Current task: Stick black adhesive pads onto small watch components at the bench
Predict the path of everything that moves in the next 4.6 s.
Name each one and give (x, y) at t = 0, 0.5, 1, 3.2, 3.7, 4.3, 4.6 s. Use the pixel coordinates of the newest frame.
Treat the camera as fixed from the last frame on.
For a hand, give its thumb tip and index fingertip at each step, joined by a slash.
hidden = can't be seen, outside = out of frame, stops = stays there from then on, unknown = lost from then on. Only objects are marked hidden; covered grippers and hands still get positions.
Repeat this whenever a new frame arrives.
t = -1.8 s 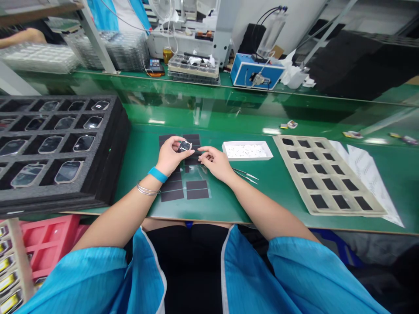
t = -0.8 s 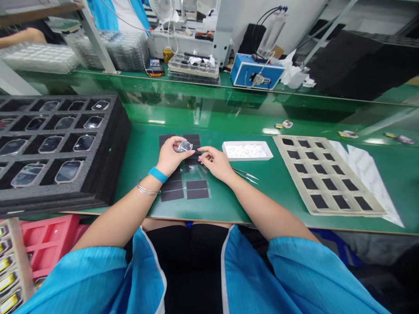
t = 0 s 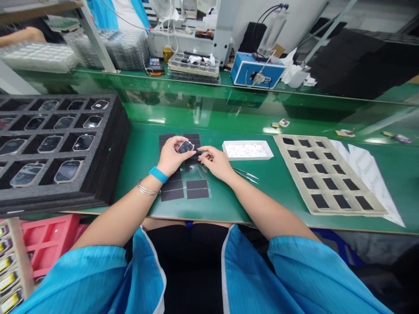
white watch case with yellow battery: (186, 147) (186, 146) (161, 123) hidden hidden hidden hidden
white watch case with yellow battery: (283, 123) (283, 123) (283, 123) (258, 111) (221, 137) (196, 144) (199, 150)
left hand: (195, 153)/(188, 142) (193, 152)/(187, 139) (169, 130)/(159, 104) outside (162, 137)/(167, 121) (195, 148)/(195, 143) (199, 148)/(202, 147)
right hand: (200, 157)/(197, 151) (200, 158)/(196, 151) (199, 158)/(197, 152) (252, 103)/(258, 104) (219, 128)/(225, 120) (203, 142)/(204, 140) (203, 145)/(204, 142)

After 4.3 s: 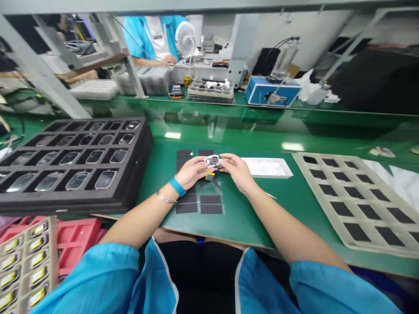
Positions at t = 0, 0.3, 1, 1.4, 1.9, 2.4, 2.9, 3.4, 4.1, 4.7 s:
left hand: (210, 164)/(210, 159) (214, 164)/(217, 163) (214, 170)/(211, 156) (216, 172)/(210, 157) (217, 174)/(211, 158) (215, 172)/(211, 157) (217, 173)/(212, 158) (218, 174)/(213, 159) (214, 169)/(211, 156) (210, 164)/(207, 153)
right hand: (218, 158)/(219, 156) (218, 161)/(219, 158) (214, 168)/(213, 168) (215, 169)/(213, 168) (216, 169)/(213, 172) (249, 153)/(248, 156) (221, 165)/(218, 167) (218, 166)/(216, 171) (213, 165)/(217, 162) (217, 168)/(221, 165)

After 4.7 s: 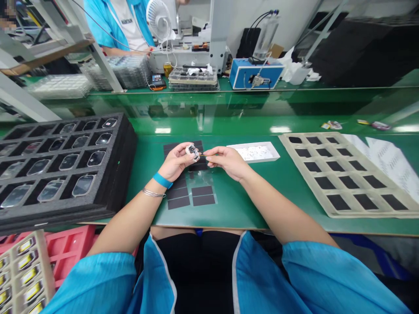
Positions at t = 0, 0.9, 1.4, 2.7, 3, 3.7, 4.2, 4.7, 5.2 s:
white watch case with yellow battery: (193, 152) (202, 167) (188, 158) (190, 161) (190, 161) (195, 166) (195, 167) (194, 166) (199, 167)
small black adhesive pad: hidden hidden (191, 176) hidden (195, 171) (197, 164) (196, 167) hidden hidden
left hand: (196, 156)/(193, 145) (203, 166)/(205, 160) (191, 154)/(190, 151) (193, 156)/(191, 154) (194, 157)/(191, 154) (200, 161)/(199, 159) (200, 162)/(199, 159) (198, 161)/(198, 158) (202, 166)/(202, 160)
right hand: (204, 160)/(208, 155) (203, 158)/(199, 154) (199, 160)/(196, 151) (195, 174)/(194, 178) (195, 171)/(198, 174) (198, 165)/(204, 162) (197, 165)/(203, 162) (198, 165)/(200, 165) (201, 156)/(202, 156)

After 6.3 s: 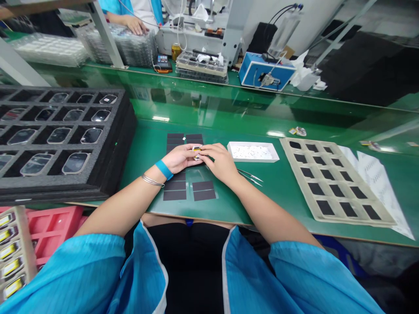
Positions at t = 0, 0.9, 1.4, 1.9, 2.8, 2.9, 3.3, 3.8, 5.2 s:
left hand: (201, 153)/(203, 147) (208, 156)/(208, 152) (210, 161)/(209, 156) (209, 159)/(209, 155) (200, 160)/(200, 140) stops
right hand: (200, 156)/(195, 155) (198, 160)/(197, 144) (195, 167)/(194, 146) (195, 163)/(194, 145) (205, 152)/(205, 141) (205, 152)/(204, 141) stops

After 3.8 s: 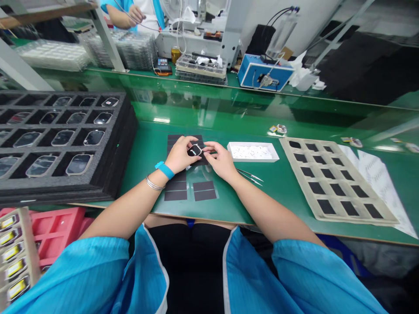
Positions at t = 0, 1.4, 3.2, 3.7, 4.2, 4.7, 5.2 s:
white watch case with yellow battery: (280, 130) (280, 130) (280, 130) (263, 120) (266, 108) (255, 135) (239, 170)
right hand: (205, 153)/(202, 144) (205, 153)/(202, 144) (217, 132)/(212, 128) (260, 122)/(265, 125) (258, 109)/(264, 109) (243, 129)/(241, 126) (210, 150)/(216, 144)

